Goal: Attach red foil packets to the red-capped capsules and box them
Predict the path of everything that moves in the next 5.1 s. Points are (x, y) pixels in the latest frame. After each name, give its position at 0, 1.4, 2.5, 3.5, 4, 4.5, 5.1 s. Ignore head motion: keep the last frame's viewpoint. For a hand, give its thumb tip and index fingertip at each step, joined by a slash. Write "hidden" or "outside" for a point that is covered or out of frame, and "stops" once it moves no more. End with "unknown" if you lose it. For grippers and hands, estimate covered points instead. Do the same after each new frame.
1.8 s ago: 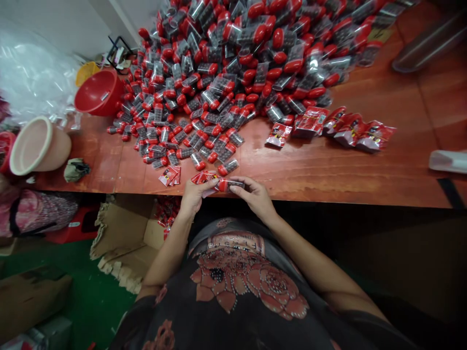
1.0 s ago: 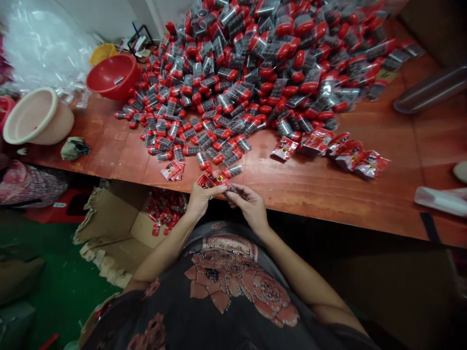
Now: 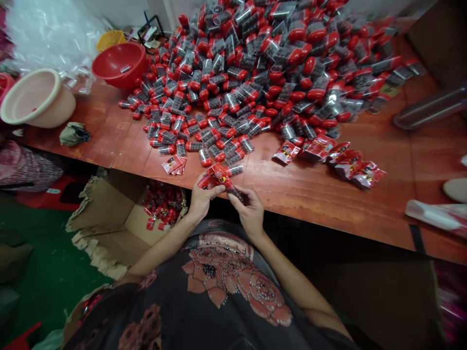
red-capped capsule: (233, 190) (230, 191) (233, 187) (231, 190) (272, 184) (276, 183) (276, 183)
stack of red foil packets: (208, 180) (211, 185) (215, 186) (213, 190) (216, 193) (216, 190) (208, 185)
red foil packet: (220, 176) (218, 181) (222, 178) (222, 183) (266, 179) (273, 179) (273, 179)
left hand: (225, 187)/(215, 174) (229, 189)/(222, 184) (230, 188)/(225, 179) (229, 192)/(225, 185) (224, 190)/(225, 181) (225, 187)/(223, 183) (212, 176)/(210, 176)
right hand: (232, 196)/(235, 187) (231, 196)/(235, 190) (234, 195)/(235, 184) (227, 199)/(231, 181) (268, 186)/(274, 183) (228, 190)/(226, 179) (236, 177)/(233, 169)

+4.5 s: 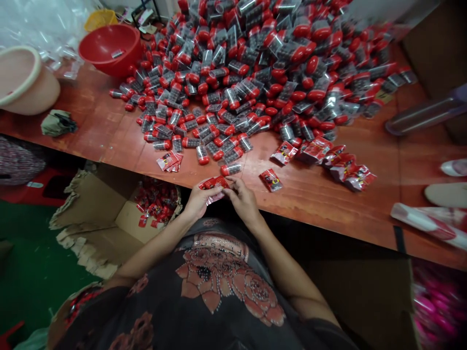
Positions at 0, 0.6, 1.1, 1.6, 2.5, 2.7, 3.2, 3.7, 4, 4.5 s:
red-capped capsule: (231, 169) (229, 173) (226, 182) (224, 186) (226, 187) (227, 189) stops
stack of red foil packets: (213, 189) (205, 183) (207, 183) (204, 182) (207, 181) (206, 180) (207, 181) (208, 180) (211, 183) (217, 190)
red foil packet: hidden hidden hidden (213, 180) (213, 179) (210, 177) (215, 174) (215, 176) (220, 179) (223, 183)
left hand: (223, 186)/(220, 182) (209, 175)/(207, 174) (211, 173)/(210, 172) (211, 173)/(208, 172) (223, 185)/(218, 179) (220, 183)/(214, 175) (221, 182)/(215, 176) (224, 183)/(215, 175) (230, 187)/(222, 182) (230, 189)/(226, 183)
right hand: (225, 189)/(223, 178) (233, 176)/(230, 168) (231, 186)/(229, 181) (229, 188)/(226, 182) (225, 196)/(225, 180) (226, 195)/(226, 182) (228, 193)/(229, 181) (230, 193)/(231, 181) (230, 194)/(231, 183) (233, 192)/(232, 183)

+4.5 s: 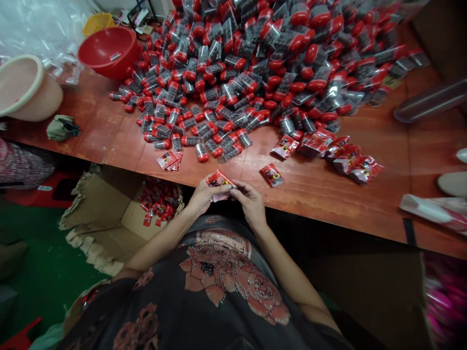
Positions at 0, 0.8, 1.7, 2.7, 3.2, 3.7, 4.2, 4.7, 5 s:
red-capped capsule: (229, 185) (258, 175) stops
red-capped capsule: (231, 151) (231, 151) (232, 154) (227, 175) (225, 179) stops
stack of red foil packets: (216, 187) (207, 179) (202, 175) (200, 175) (199, 171) (202, 171) stops
red foil packet: (221, 180) (256, 171) stops
left hand: (229, 185)/(225, 180) (217, 179)/(213, 176) (208, 169)/(207, 165) (208, 168)/(206, 166) (216, 174)/(210, 165) (221, 178)/(215, 173) (222, 179)/(215, 173) (225, 183)/(219, 173) (220, 177)/(213, 169)
right hand: (233, 189)/(231, 180) (221, 181)/(215, 171) (223, 162)/(230, 157) (225, 180)/(225, 166) (223, 185)/(223, 175) (225, 186)/(226, 176) (227, 186)/(229, 178) (225, 188)/(226, 180) (227, 188)/(229, 174)

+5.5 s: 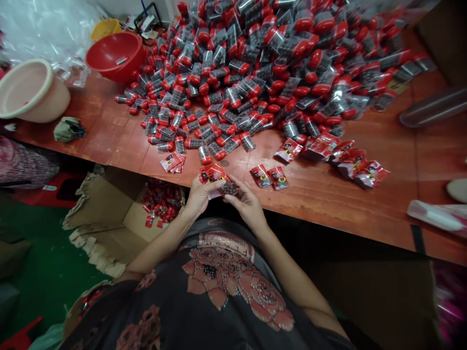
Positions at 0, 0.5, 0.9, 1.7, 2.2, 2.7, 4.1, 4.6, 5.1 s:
red-capped capsule: (231, 189) (232, 188) (239, 190) (252, 176) stops
red-capped capsule: (227, 149) (227, 149) (227, 149) (227, 149) (220, 158) (225, 168) (233, 178) (230, 181) (228, 184)
stack of red foil packets: (210, 180) (212, 184) (218, 187) (203, 183) (197, 181) (200, 181) (210, 184) (207, 178) (206, 179)
red foil packet: (217, 174) (219, 182) (231, 185) (250, 173) stops
left hand: (225, 181)/(219, 175) (229, 188)/(221, 182) (227, 184)/(225, 181) (210, 177)/(206, 175) (199, 170)/(196, 170) (202, 175)/(200, 171) (217, 174)/(215, 172) (218, 176)/(212, 167) (215, 175)/(208, 166)
right hand: (226, 196)/(230, 176) (229, 199)/(230, 176) (236, 193)/(236, 180) (217, 174)/(209, 166) (221, 165)/(220, 164) (230, 172)/(227, 166) (227, 180)/(239, 177) (225, 185)/(230, 178) (223, 189)/(224, 181)

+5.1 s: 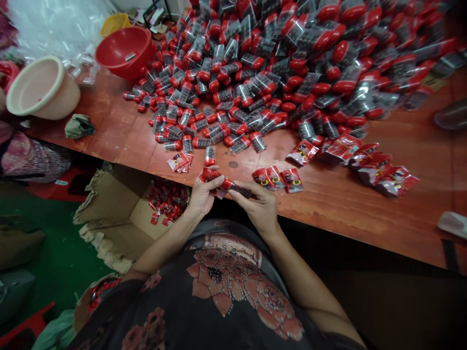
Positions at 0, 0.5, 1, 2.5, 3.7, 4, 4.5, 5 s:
red-capped capsule: (238, 188) (241, 187) (241, 184) (239, 181) (263, 182) stops
red-capped capsule: (209, 156) (209, 156) (209, 156) (209, 156) (209, 156) (209, 156) (209, 156) (216, 168)
stack of red foil packets: (214, 181) (217, 181) (221, 180) (222, 185) (202, 184) (197, 178) (192, 181) (185, 174)
red foil packet: (216, 178) (221, 177) (224, 173) (228, 175) (260, 178) stops
left hand: (224, 178)/(217, 167) (233, 183)/(224, 167) (235, 181)/(230, 175) (239, 187)/(234, 177) (205, 177)/(205, 175) (195, 181)/(198, 173) (197, 173)/(196, 172) (191, 169)/(189, 168)
right hand: (232, 193)/(233, 184) (236, 190)/(240, 180) (241, 185)/(240, 176) (241, 188)/(240, 173) (211, 184)/(213, 175) (206, 176)/(208, 169) (200, 176)/(202, 177) (213, 167)/(206, 163)

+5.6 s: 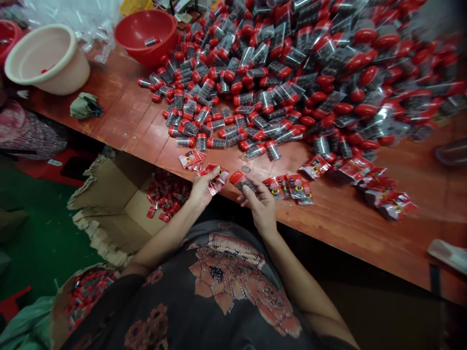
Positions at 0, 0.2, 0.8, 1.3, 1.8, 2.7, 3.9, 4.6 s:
red-capped capsule: (243, 183) (245, 181) (243, 184) (245, 184) (251, 188) (252, 189) (251, 186) (259, 191)
stack of red foil packets: (214, 179) (217, 179) (218, 176) (223, 177) (229, 181) (234, 185) (235, 182) (240, 192)
red foil packet: (222, 176) (225, 176) (227, 172) (230, 171) (233, 173) (237, 178) (239, 174) (248, 184)
left hand: (221, 168)/(219, 168) (224, 168)/(221, 168) (234, 171)/(227, 168) (244, 182)/(237, 174) (247, 183)/(240, 177) (250, 185)/(242, 179) (249, 184)/(241, 176) (255, 194)/(251, 187)
right hand: (245, 188)/(245, 176) (246, 186)/(247, 174) (242, 190)/(243, 178) (246, 190)/(248, 178) (250, 191)/(252, 185) (251, 192)/(252, 186) (253, 191)/(254, 185) (257, 195)/(256, 181)

